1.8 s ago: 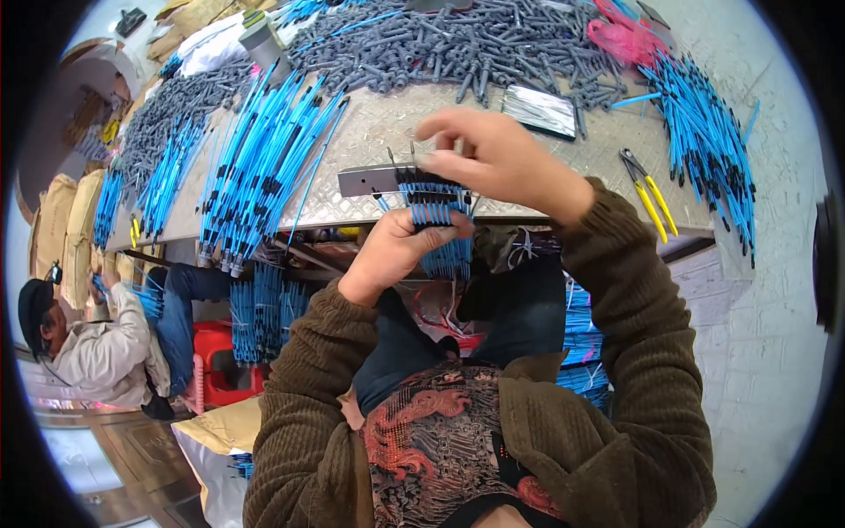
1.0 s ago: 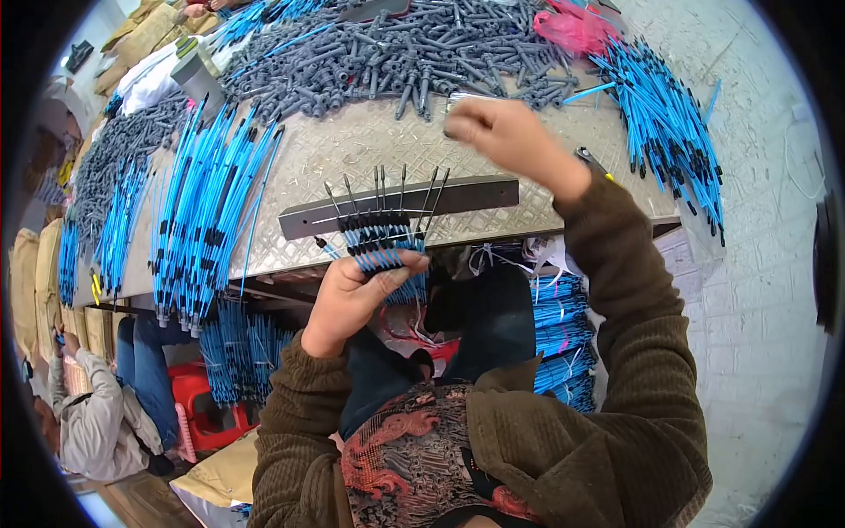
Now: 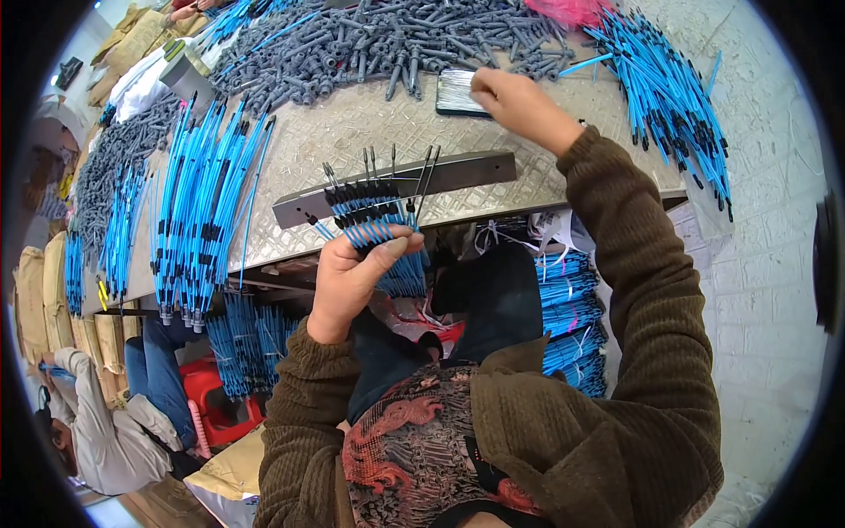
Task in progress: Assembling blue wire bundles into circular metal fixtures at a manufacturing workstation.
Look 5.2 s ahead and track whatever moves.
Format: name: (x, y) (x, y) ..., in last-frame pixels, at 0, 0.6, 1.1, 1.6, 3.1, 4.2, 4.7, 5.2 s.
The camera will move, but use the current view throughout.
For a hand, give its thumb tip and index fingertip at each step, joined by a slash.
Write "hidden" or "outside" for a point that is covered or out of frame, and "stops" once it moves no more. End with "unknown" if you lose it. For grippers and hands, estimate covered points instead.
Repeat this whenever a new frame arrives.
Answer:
bundle of blue ribs with black joints: (378, 238) (380, 236) (382, 235) (383, 235) hidden (365, 241) (351, 243) (339, 243)
thin silver tie wire: hidden hidden hidden (414, 143) (409, 143) (370, 152) (354, 157) (344, 158)
right hand: (476, 94)/(479, 89) (483, 153)/(474, 143) (468, 149)/(460, 142) (438, 145)/(431, 140) (428, 141)/(423, 136) (388, 148)/(383, 144) (370, 152)/(368, 147) (352, 155)/(346, 152)

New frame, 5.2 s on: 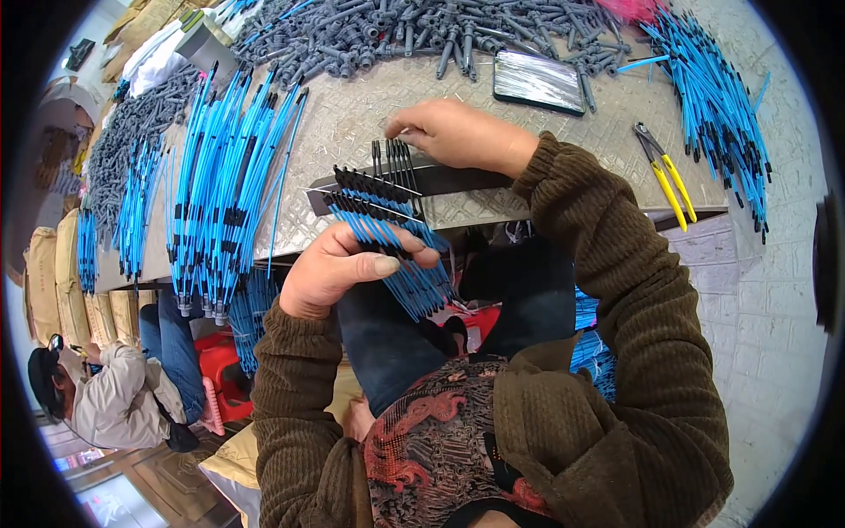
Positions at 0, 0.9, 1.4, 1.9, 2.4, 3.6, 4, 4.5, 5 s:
bundle of blue ribs with black joints: (391, 242) (382, 236) (439, 359) (447, 387) (443, 367) (445, 299) (460, 300) (446, 306) (426, 312)
gray plastic notched hub: hidden hidden hidden hidden hidden hidden (370, 52) (365, 141) (361, 265)
thin silver tie wire: (391, 140) (411, 164) hidden hidden hidden hidden hidden hidden hidden
left hand: (389, 266)/(415, 244) (365, 252)/(390, 241) (426, 405)/(445, 385) (450, 438)/(460, 418) (457, 365)/(458, 343) (353, 94)/(354, 87) (363, 62)/(365, 50) (348, 138)/(360, 128) (346, 239)/(356, 235)
right hand: (401, 138)/(392, 133) (439, 180)/(406, 159) (492, 286)/(465, 274) (475, 396)/(455, 373) (424, 371)/(420, 349) (431, 301)/(424, 304) (444, 298)/(437, 299) (430, 309)/(425, 308) (409, 312)/(406, 313)

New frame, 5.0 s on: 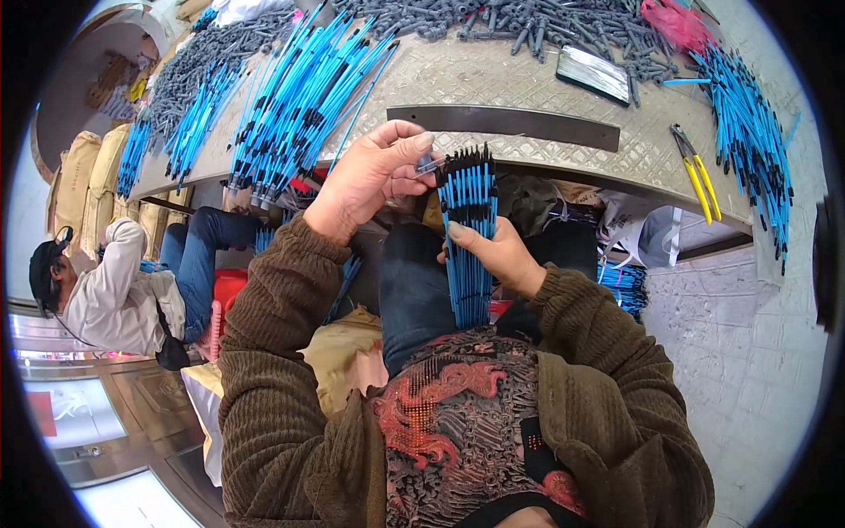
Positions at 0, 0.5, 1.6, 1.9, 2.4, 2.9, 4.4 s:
left hand: (420, 134)/(427, 140) (424, 140)/(421, 144) (428, 173)/(426, 147) (420, 173)/(420, 141) (422, 180)/(430, 143) (427, 178)/(433, 145) (438, 192)/(450, 157)
right hand: (453, 227)/(448, 236) (441, 230)/(439, 236) (441, 235)/(440, 242) (440, 231)/(439, 241) (451, 220)/(442, 244) (452, 227)/(443, 245) (460, 222)/(431, 242)

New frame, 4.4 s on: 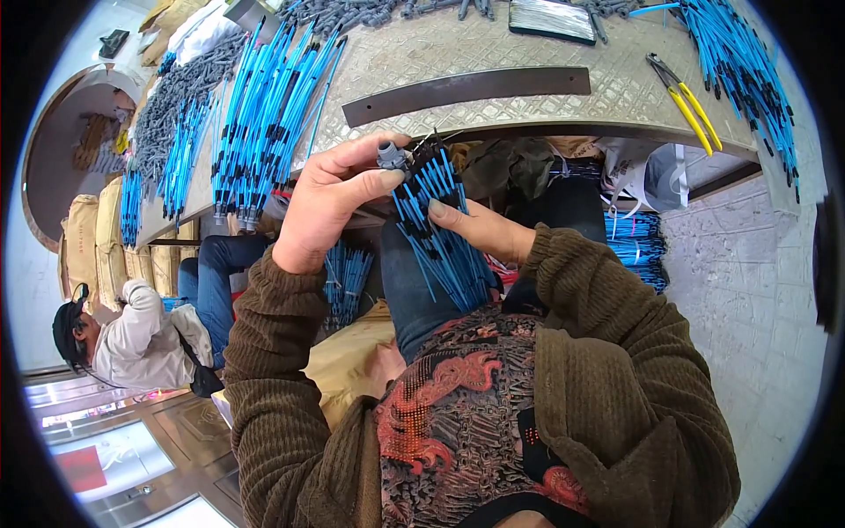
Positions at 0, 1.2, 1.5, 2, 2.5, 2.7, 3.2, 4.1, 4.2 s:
bundle of blue ribs with black joints: (441, 224) (449, 227) (448, 221) (448, 220) (461, 222) (462, 216) (458, 220) (465, 232) (465, 233)
gray plastic notched hub: (392, 157) (393, 145) (388, 148) (389, 152) (405, 154) (406, 146) (408, 149) (401, 161) (401, 161)
left hand: (395, 179)/(402, 140) (407, 164)/(403, 137) (396, 167)/(400, 136) (404, 173)/(406, 146) (413, 173)/(428, 147) (414, 171)/(424, 144) (423, 170)/(433, 139) (424, 168)/(425, 160) (424, 168)/(425, 160)
right hand: (431, 202)/(413, 228) (442, 207)/(446, 184) (438, 199)/(421, 191) (438, 209)/(431, 197) (458, 198)/(434, 209) unknown

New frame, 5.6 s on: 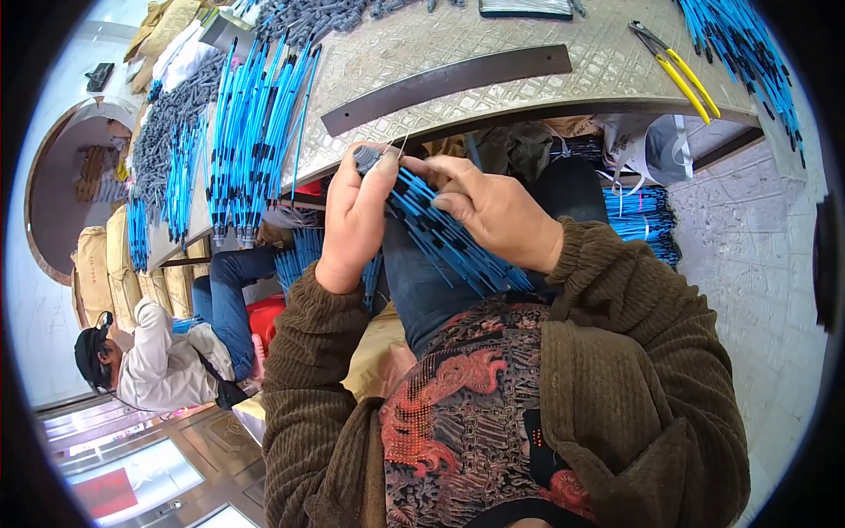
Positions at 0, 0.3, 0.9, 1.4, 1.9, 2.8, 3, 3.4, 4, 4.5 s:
bundle of blue ribs with black joints: (441, 231) (430, 225) (426, 228) (417, 232) (429, 237) (415, 247) (410, 253) (436, 243) (456, 257) (459, 257)
gray plastic notched hub: (367, 160) (356, 165) (353, 170) (349, 177) (348, 180) (349, 203) (349, 213) (385, 195) (422, 230) (422, 226)
left hand: (387, 158)/(395, 158) (369, 160)/(394, 152) (369, 171)/(392, 156) (363, 176)/(385, 163) (362, 178)/(385, 167) (378, 191)/(377, 186) (382, 198)/(374, 196) (420, 180)/(406, 181) (452, 225)/(433, 220) (452, 222)/(435, 222)
right hand: (440, 204)/(421, 155) (438, 209)/(424, 187) (438, 213)/(424, 193) (433, 224)/(420, 201) (430, 222)/(418, 204) (426, 227)/(420, 216) (431, 236)/(414, 222) (445, 225)/(432, 204) (446, 216)/(437, 199) (435, 200)/(442, 206)

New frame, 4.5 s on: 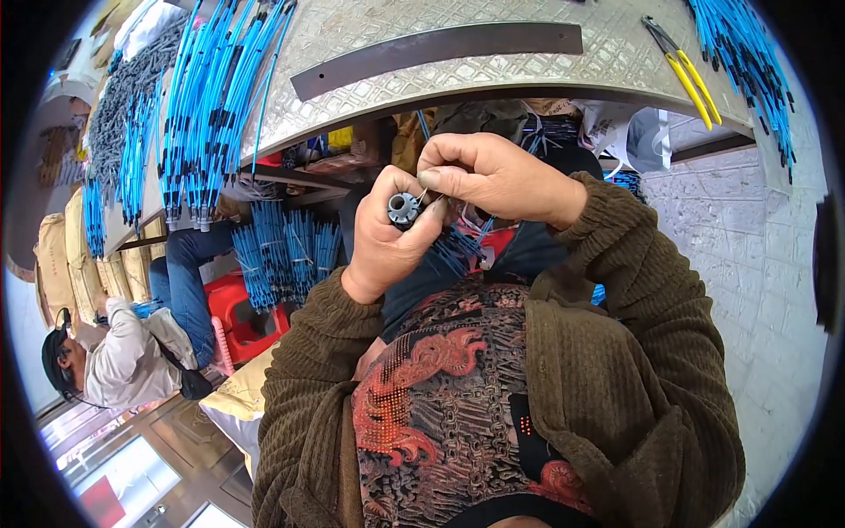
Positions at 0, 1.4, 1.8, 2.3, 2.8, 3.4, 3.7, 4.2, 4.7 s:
bundle of blue ribs with black joints: (445, 243) (459, 244) (460, 245) (461, 245) (462, 245) (464, 246) (464, 250) (469, 237) (459, 223)
gray plastic notched hub: (403, 207) (412, 206) (417, 206) (420, 201) (421, 198) (422, 198) (422, 205) (420, 192) (426, 177)
left hand: (437, 204)/(418, 203) (450, 205)/(433, 199) (454, 205)/(438, 201) (455, 199)/(436, 195) (467, 193)/(444, 189) (466, 210)/(445, 195) (462, 214)/(443, 199) (461, 202)/(446, 189) (464, 181)/(452, 170)
right hand: (425, 179)/(430, 187) (473, 179)/(463, 169) (461, 187)/(450, 179) (457, 195)/(462, 184) (462, 188)/(443, 176) (454, 184)/(453, 172) (469, 201)/(472, 190) (518, 148)/(519, 130) (676, 71)/(686, 66)

